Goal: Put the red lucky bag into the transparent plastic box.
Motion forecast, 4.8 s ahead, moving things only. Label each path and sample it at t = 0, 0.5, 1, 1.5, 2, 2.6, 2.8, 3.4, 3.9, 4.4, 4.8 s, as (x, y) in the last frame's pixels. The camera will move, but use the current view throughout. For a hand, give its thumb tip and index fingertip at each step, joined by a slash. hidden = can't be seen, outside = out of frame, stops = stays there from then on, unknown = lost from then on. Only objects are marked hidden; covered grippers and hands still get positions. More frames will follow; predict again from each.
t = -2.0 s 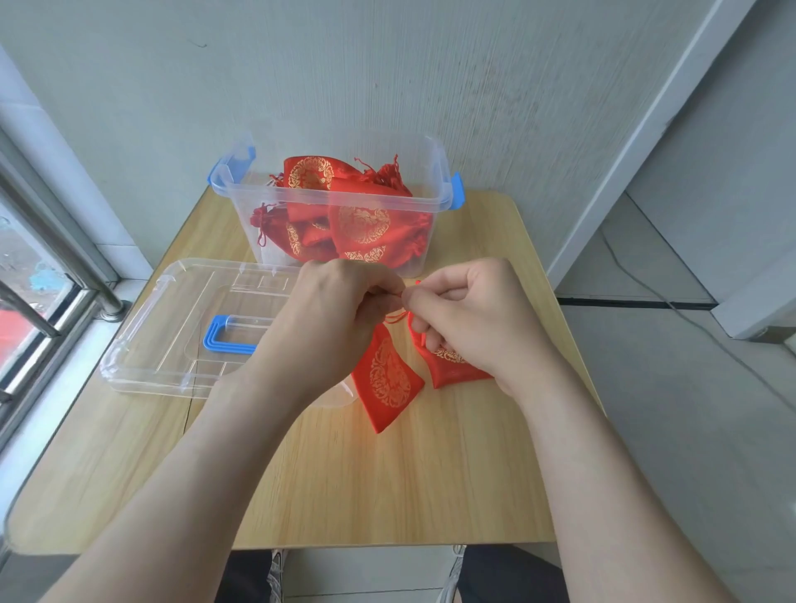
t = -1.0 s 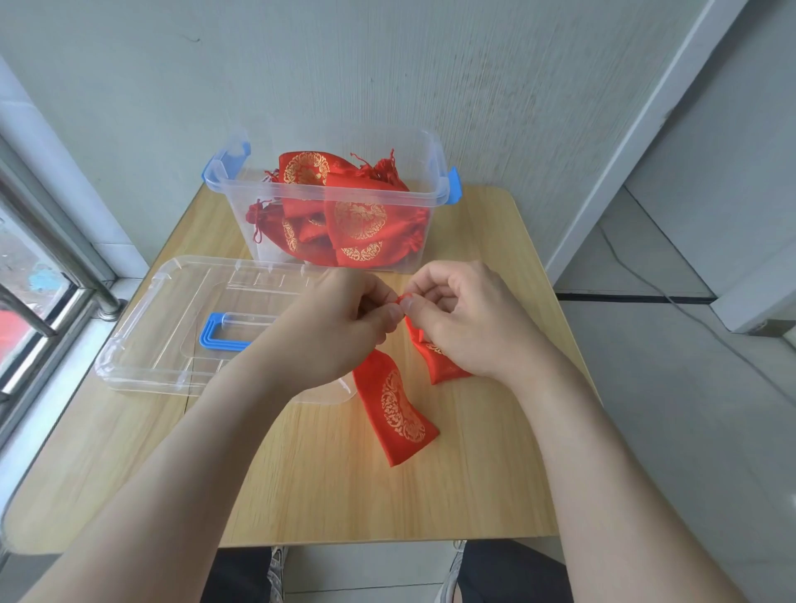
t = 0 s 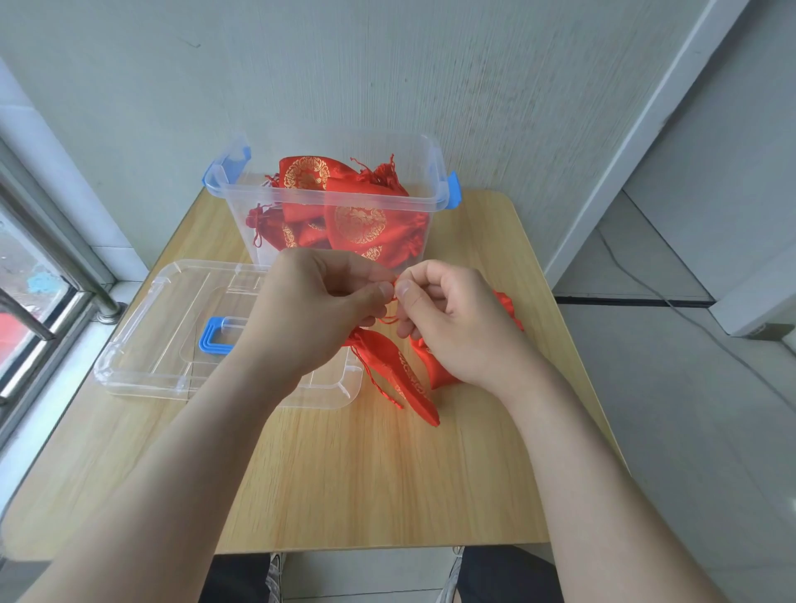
red drawstring lucky bag with gold emblem: (396, 375) (406, 383) (413, 377) (403, 383) (324, 416) (401, 348) (373, 331) (409, 311) (391, 315) (382, 332) (392, 334)
left hand: (383, 290)/(387, 285) (380, 290)/(395, 304) (377, 294)/(388, 307) (378, 299)/(386, 311) (378, 285)/(382, 268) (346, 292)/(370, 248) (359, 270)/(371, 301) (363, 252)/(386, 276) (331, 237)/(354, 232) (391, 297)/(413, 319) (424, 310)/(397, 344)
right hand: (403, 285)/(397, 301) (407, 278)/(401, 291) (387, 298)/(392, 290) (400, 293)/(403, 300) (423, 278)/(426, 291) (437, 230)/(435, 242) (450, 226)/(443, 236) (456, 218)/(445, 233) (451, 257)/(449, 254) (421, 255)/(407, 240) (408, 260)/(392, 254)

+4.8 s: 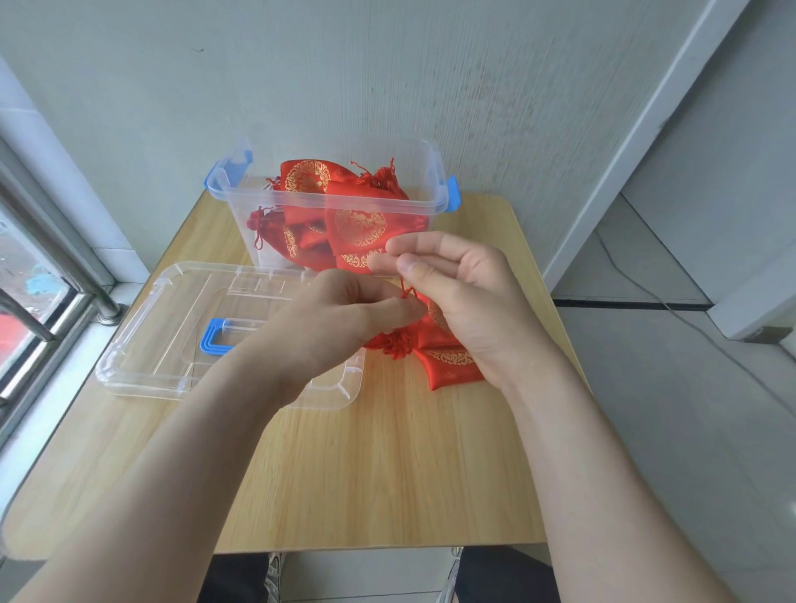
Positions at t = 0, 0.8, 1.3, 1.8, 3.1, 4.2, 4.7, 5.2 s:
red drawstring lucky bag with gold emblem: (392, 336) (375, 341) (372, 341) (367, 320) (374, 321) (374, 334) (385, 326) (382, 335)
left hand: (423, 312)/(396, 345) (386, 300)/(385, 341) (387, 300)/(397, 327) (369, 334)/(347, 287) (310, 311)/(302, 341) (370, 355)/(335, 381) (370, 311)/(353, 340) (370, 289)/(349, 319)
right hand: (407, 263)/(392, 257) (403, 303)/(389, 298) (381, 317)/(377, 295) (383, 300)/(378, 308) (419, 310)/(424, 332) (386, 348)/(400, 374) (404, 316)/(404, 329) (397, 322)/(369, 322)

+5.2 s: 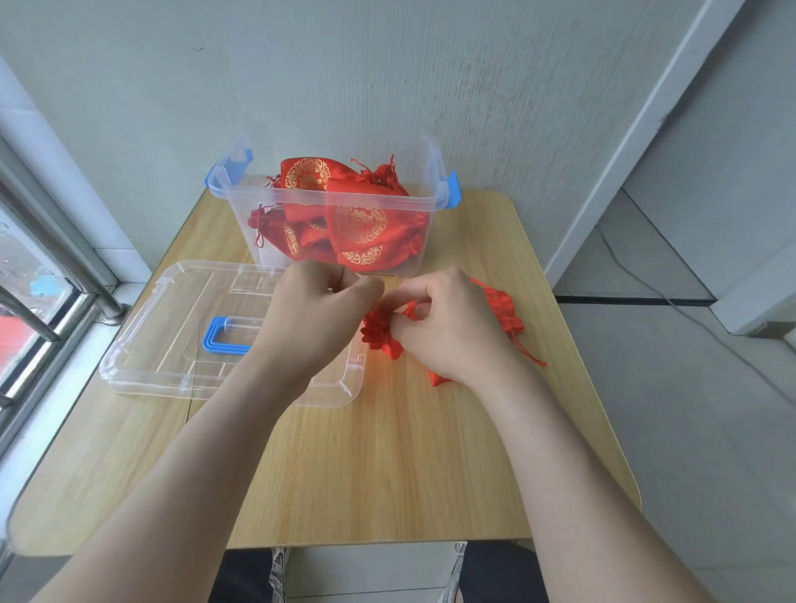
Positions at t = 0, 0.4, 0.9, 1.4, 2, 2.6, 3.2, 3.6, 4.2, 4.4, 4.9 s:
red drawstring lucky bag with gold emblem: (383, 331) (382, 339) (384, 340) (387, 338) (382, 324) (386, 328) (370, 330) (373, 322) (390, 321) (395, 295) (392, 302)
left hand: (370, 285)/(350, 316) (380, 276)/(377, 312) (369, 283)/(376, 321) (380, 293)/(377, 316) (375, 329)/(379, 351) (374, 313)/(384, 331) (361, 320)/(374, 331) (372, 317)/(366, 304) (376, 318)/(392, 300) (380, 301)/(386, 300) (382, 293)/(386, 300)
right hand: (397, 318)/(370, 318) (393, 322)/(386, 309) (381, 301)/(373, 318) (391, 294)/(392, 321) (406, 312)/(392, 305) (398, 304)/(394, 279) (382, 311)/(368, 321) (399, 317)/(385, 326) (401, 330)/(398, 331) (398, 315)/(404, 308) (394, 310)/(392, 303)

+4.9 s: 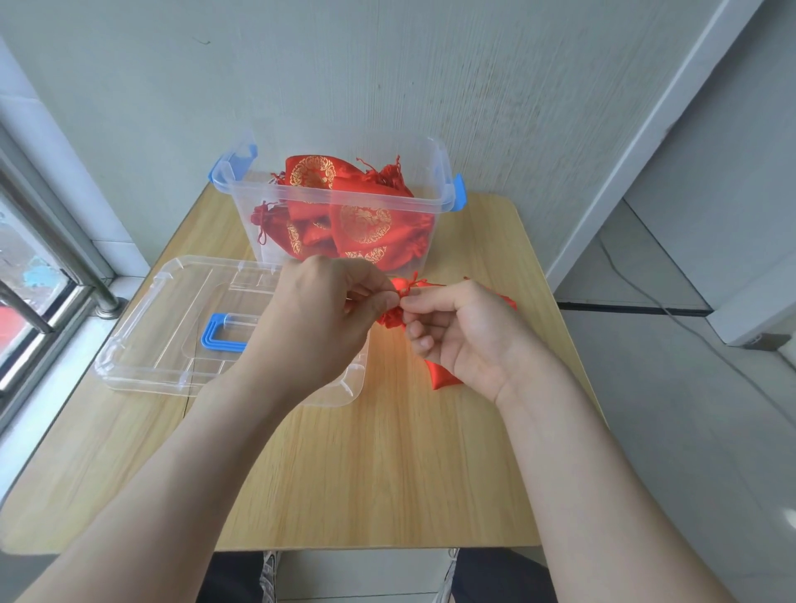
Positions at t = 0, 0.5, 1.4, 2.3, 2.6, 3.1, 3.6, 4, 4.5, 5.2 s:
red drawstring lucky bag with gold emblem: (397, 303) (396, 332) (387, 340) (403, 243) (440, 100) (359, 182) (393, 186) stops
red drawstring lucky bag with gold emblem: (504, 302) (504, 302) (504, 302) (504, 302) (504, 302) (456, 297) (432, 295) (469, 314) (456, 281) (421, 276)
left hand: (388, 294)/(391, 301) (375, 304)/(353, 335) (296, 248)/(320, 289) (330, 253)/(339, 255) (327, 270)/(332, 285) (346, 308)/(356, 311) (368, 324)/(379, 312) (392, 348)/(439, 341) (388, 276)/(397, 240) (390, 240)/(407, 248)
right hand: (399, 311)/(397, 304) (392, 323)/(385, 317) (396, 334)/(389, 332) (437, 214)/(428, 227) (454, 109)/(468, 97) (342, 163)/(381, 188) (433, 295)/(458, 285) (471, 327)/(499, 327) (475, 288)/(478, 250) (454, 253)/(458, 250)

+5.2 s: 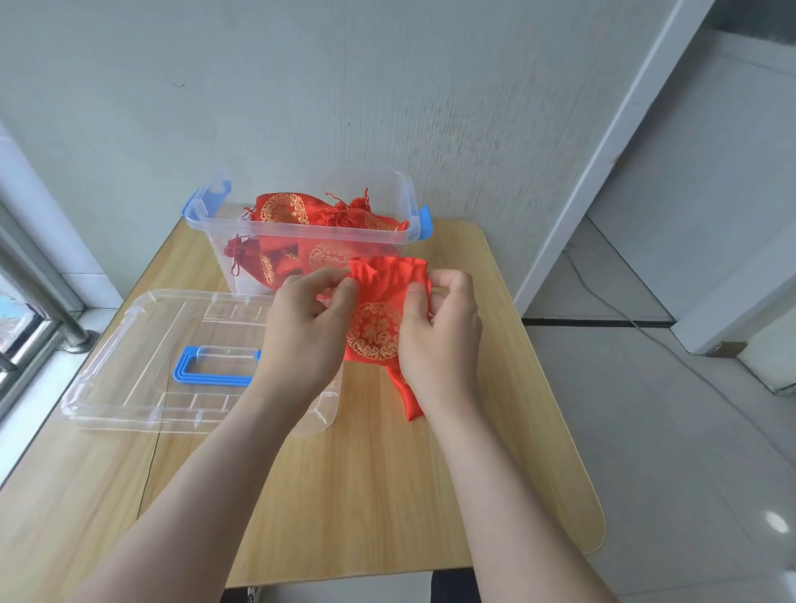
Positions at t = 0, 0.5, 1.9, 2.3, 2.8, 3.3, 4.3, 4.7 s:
red drawstring lucky bag with gold emblem: (382, 308) (346, 306) (350, 344) (333, 372) (345, 367) (365, 375) (364, 369) (353, 381)
left hand: (356, 272)/(373, 279) (279, 281)/(310, 262) (279, 258)/(286, 250) (329, 289)/(341, 284) (346, 310)/(365, 317) (353, 363)/(354, 370) (357, 350)/(358, 368) (345, 362)/(352, 374)
right hand: (418, 282)/(421, 279) (425, 276)/(411, 306) (425, 294)/(406, 311) (341, 340)/(335, 344) (355, 311)/(349, 324) (412, 314)/(394, 335) (358, 363)/(356, 339) (359, 358)/(354, 362)

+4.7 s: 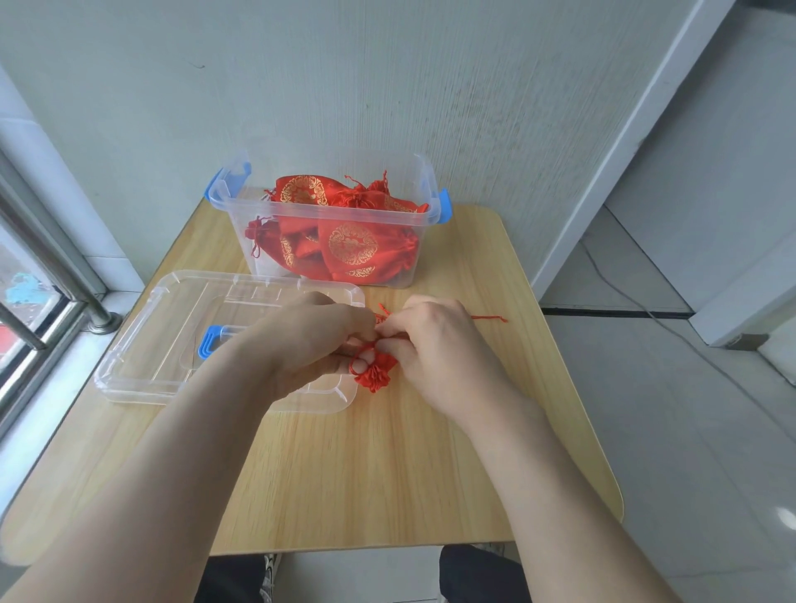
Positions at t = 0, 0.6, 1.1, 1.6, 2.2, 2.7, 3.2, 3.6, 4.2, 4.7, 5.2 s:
red drawstring lucky bag with gold emblem: (377, 359) (381, 334) (380, 332) (377, 326) (373, 338) (377, 330) (374, 331) (370, 349) (380, 352) (386, 348) (388, 343)
left hand: (366, 342)/(373, 354) (356, 317)/(384, 314) (371, 291)/(372, 309) (334, 288)/(353, 300) (346, 367)/(351, 369) (360, 348)/(361, 356) (365, 321)/(354, 339) (377, 312)/(353, 324) (376, 310)/(378, 336) (387, 331)/(387, 339) (381, 342)/(380, 357)
right hand: (380, 338)/(375, 342) (393, 313)/(381, 323) (399, 307)/(387, 315) (423, 345)/(409, 355) (400, 344)/(399, 376) (391, 337)/(417, 364) (393, 337)/(371, 334) (370, 331)/(379, 352) (378, 323)/(378, 338) (399, 317)/(400, 340) (412, 320)/(397, 307)

